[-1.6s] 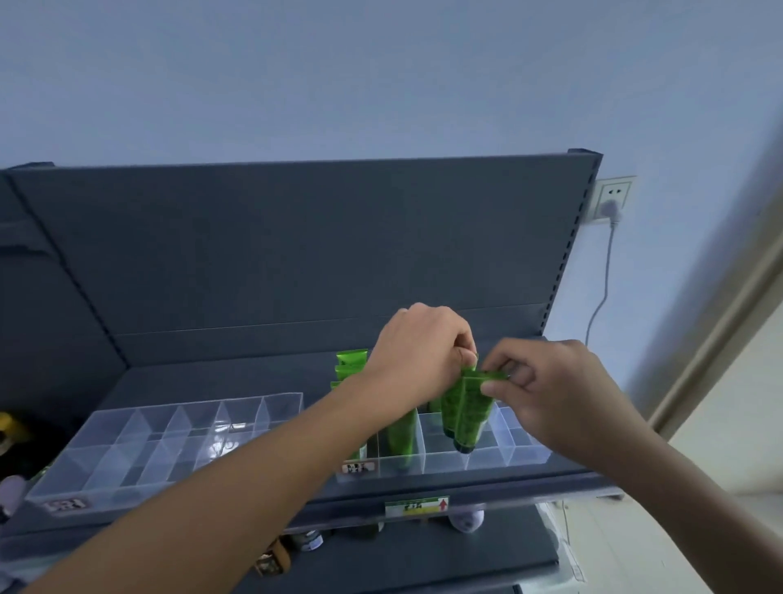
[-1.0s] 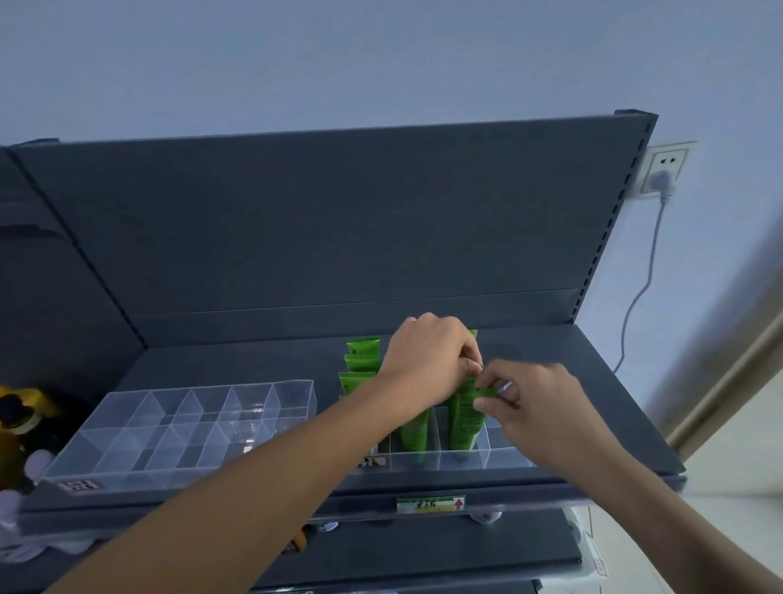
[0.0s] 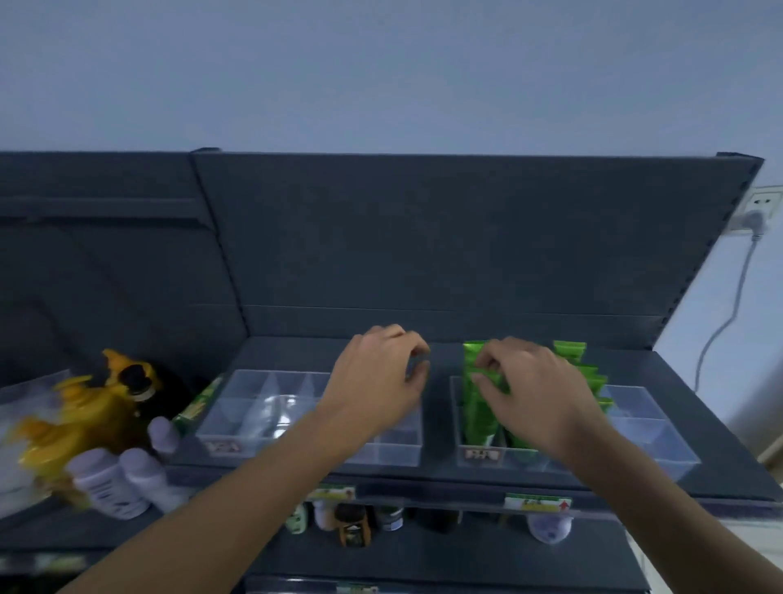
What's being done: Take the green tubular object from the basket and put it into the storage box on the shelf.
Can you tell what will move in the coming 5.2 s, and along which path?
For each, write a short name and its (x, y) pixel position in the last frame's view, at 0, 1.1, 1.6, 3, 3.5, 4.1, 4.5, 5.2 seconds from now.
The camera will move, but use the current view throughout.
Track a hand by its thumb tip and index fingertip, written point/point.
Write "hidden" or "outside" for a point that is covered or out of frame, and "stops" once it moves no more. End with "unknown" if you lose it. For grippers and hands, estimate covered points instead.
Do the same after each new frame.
green tube with black cap: hidden hidden outside (183, 502) (542, 443) (642, 363) (613, 368) (601, 377)
green tube with black cap: hidden outside outside (211, 553) (648, 477) (725, 377) (657, 362) (626, 384)
left hand: (425, 359)/(425, 352) outside outside (206, 449)/(202, 442) (569, 390)/(560, 376) (663, 312)/(660, 320) (618, 323)/(627, 334) (620, 340)/(623, 346)
right hand: (474, 370)/(477, 367) outside outside (237, 493)/(264, 478) (616, 423)/(638, 410) (707, 362)/(728, 352) (650, 351)/(660, 343) (614, 377)/(620, 362)

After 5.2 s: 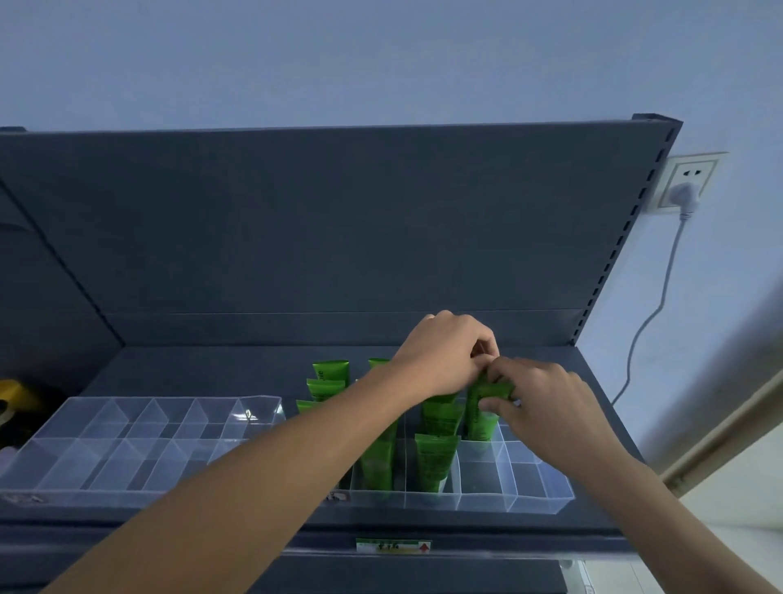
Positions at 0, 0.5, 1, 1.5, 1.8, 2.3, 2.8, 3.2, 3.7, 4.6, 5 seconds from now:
green tube with black cap: (472, 398) hidden hidden hidden hidden hidden hidden hidden (490, 370) stops
green tube with black cap: hidden hidden hidden outside outside outside outside outside outside (498, 479) (484, 453)
green tube with black cap: outside outside outside outside outside outside outside outside outside (532, 479) (507, 455)
left hand: (490, 355)/(494, 362) (415, 334)/(424, 327) outside/(20, 436) outside outside outside outside outside outside (510, 398)/(504, 406) (502, 388)/(495, 398)
right hand: (478, 401)/(488, 383) (436, 354)/(450, 360) (21, 440)/(45, 424) outside outside outside outside outside outside (549, 447)/(555, 453) (519, 435)/(521, 431)

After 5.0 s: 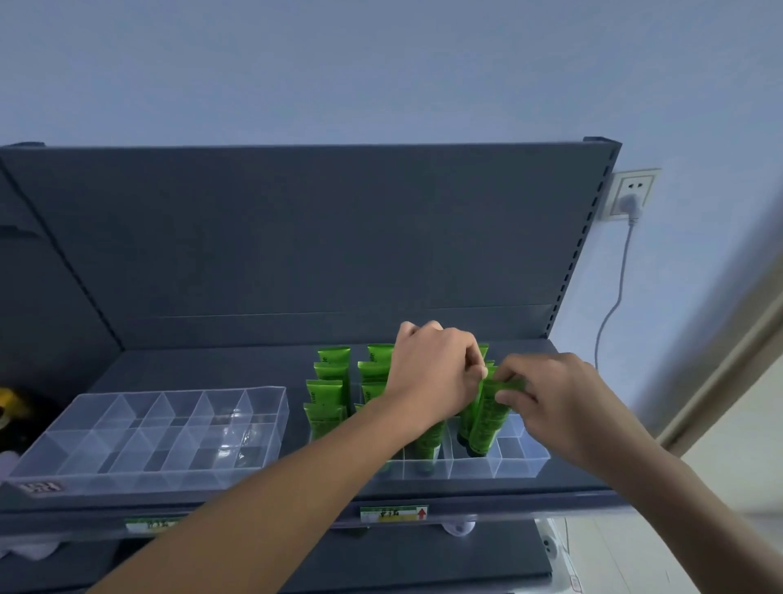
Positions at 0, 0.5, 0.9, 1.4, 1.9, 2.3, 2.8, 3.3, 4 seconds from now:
green tube with black cap: (472, 410) (465, 423) (475, 394) stops
green tube with black cap: (492, 415) (482, 429) stops
left hand: (485, 359)/(479, 368) (485, 370)/(485, 372) (451, 378)/(453, 343) (24, 472)/(49, 443) outside outside outside outside outside
right hand: (500, 396)/(502, 391) (484, 412)/(486, 405) (472, 398)/(470, 385) (64, 453)/(75, 421) outside outside outside outside outside

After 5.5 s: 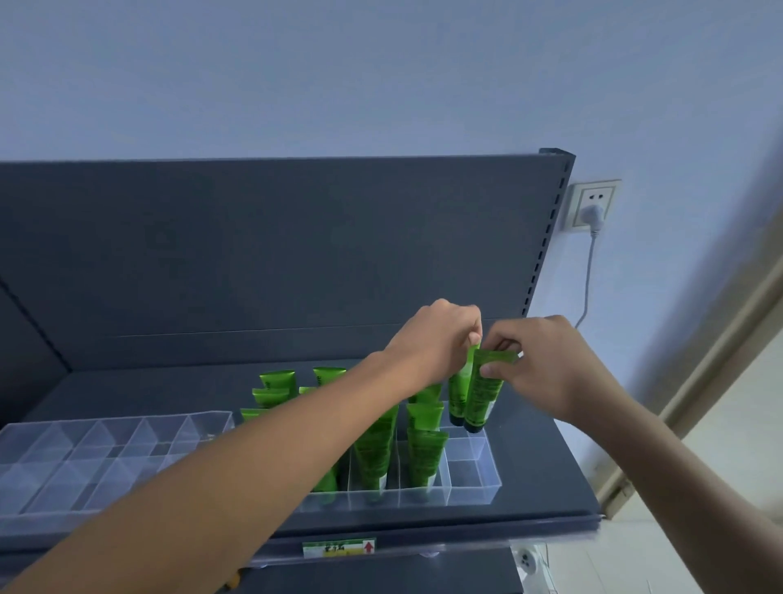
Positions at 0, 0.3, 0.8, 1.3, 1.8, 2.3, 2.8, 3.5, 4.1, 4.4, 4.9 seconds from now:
green tube with black cap: (461, 386) (454, 388) (443, 397) hidden hidden hidden hidden hidden hidden hidden hidden
green tube with black cap: (485, 391) (473, 396) (463, 408) (427, 425) stops
left hand: (468, 328)/(469, 341) (463, 339)/(464, 351) (460, 351)/(468, 362) (333, 345)/(340, 331) outside outside outside outside outside outside outside
right hand: (484, 372)/(482, 361) (471, 380)/(469, 367) (465, 401)/(463, 384) (366, 365)/(368, 350) outside outside outside outside outside outside outside

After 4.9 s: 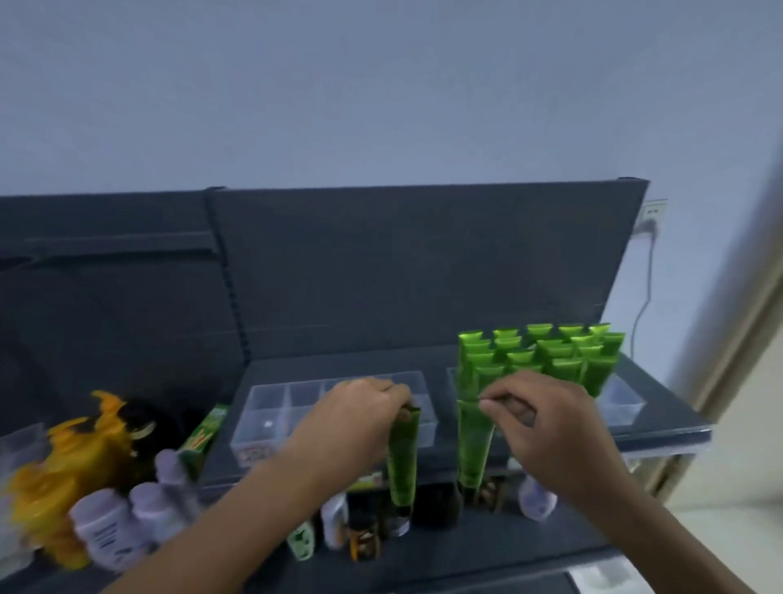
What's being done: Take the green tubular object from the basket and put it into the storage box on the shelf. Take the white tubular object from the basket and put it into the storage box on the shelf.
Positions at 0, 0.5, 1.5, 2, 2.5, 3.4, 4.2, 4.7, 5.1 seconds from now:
green tube with black cap: (403, 458) (666, 351) (628, 355) (621, 350) (621, 350) hidden hidden hidden hidden
green tube with black cap: (473, 446) (698, 360) (635, 376) (632, 377) (632, 377) hidden hidden hidden hidden
white tube with small print: outside outside outside outside outside outside outside outside (73, 550)
white tube with green leaf print: outside outside outside outside outside outside outside outside (98, 549)
left hand: (390, 417)/(396, 417) (654, 317)/(643, 322) (634, 334)/(630, 338) (630, 324)/(621, 330) (467, 340)/(458, 326) outside outside outside (50, 532)/(93, 493)
right hand: (485, 409)/(486, 408) (698, 340)/(703, 338) (647, 360)/(647, 360) (653, 349)/(646, 340) (493, 335)/(492, 323) outside outside outside (115, 515)/(114, 503)

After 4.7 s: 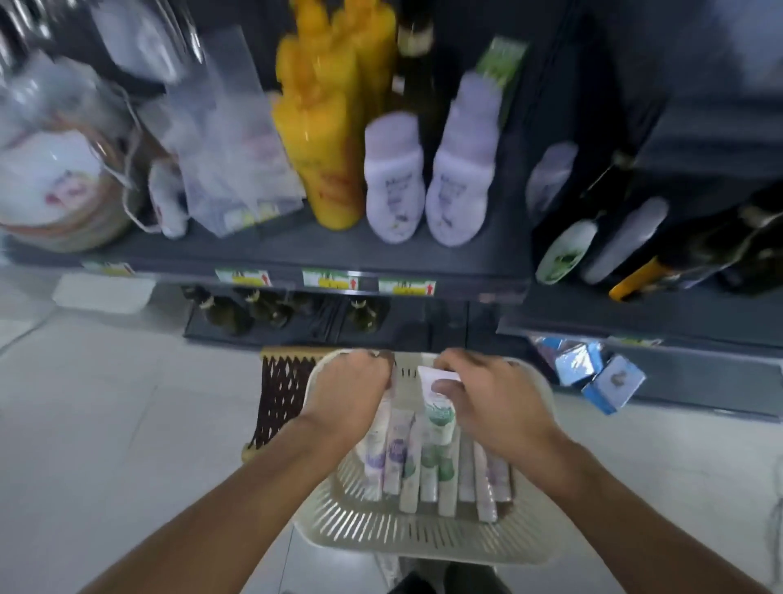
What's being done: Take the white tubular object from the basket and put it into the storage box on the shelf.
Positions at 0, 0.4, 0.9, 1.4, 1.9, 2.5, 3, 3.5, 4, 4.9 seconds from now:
white tube with small print: (374, 423) (652, 112) hidden outside outside stops
white tube with green leaf print: (439, 405) outside hidden outside outside stops
white tube with purple print: (374, 465) (374, 465) (374, 465) (374, 465) (374, 465) (374, 465) (374, 465) (367, 452) (362, 440) hidden
white tube with green leaf print: (411, 468) (411, 468) (411, 468) (411, 468) (411, 468) (411, 468) (411, 468) (409, 466) (437, 421) hidden
left hand: (368, 374)/(381, 365) (548, 78)/outside unknown
right hand: (435, 379)/(438, 371) outside unknown

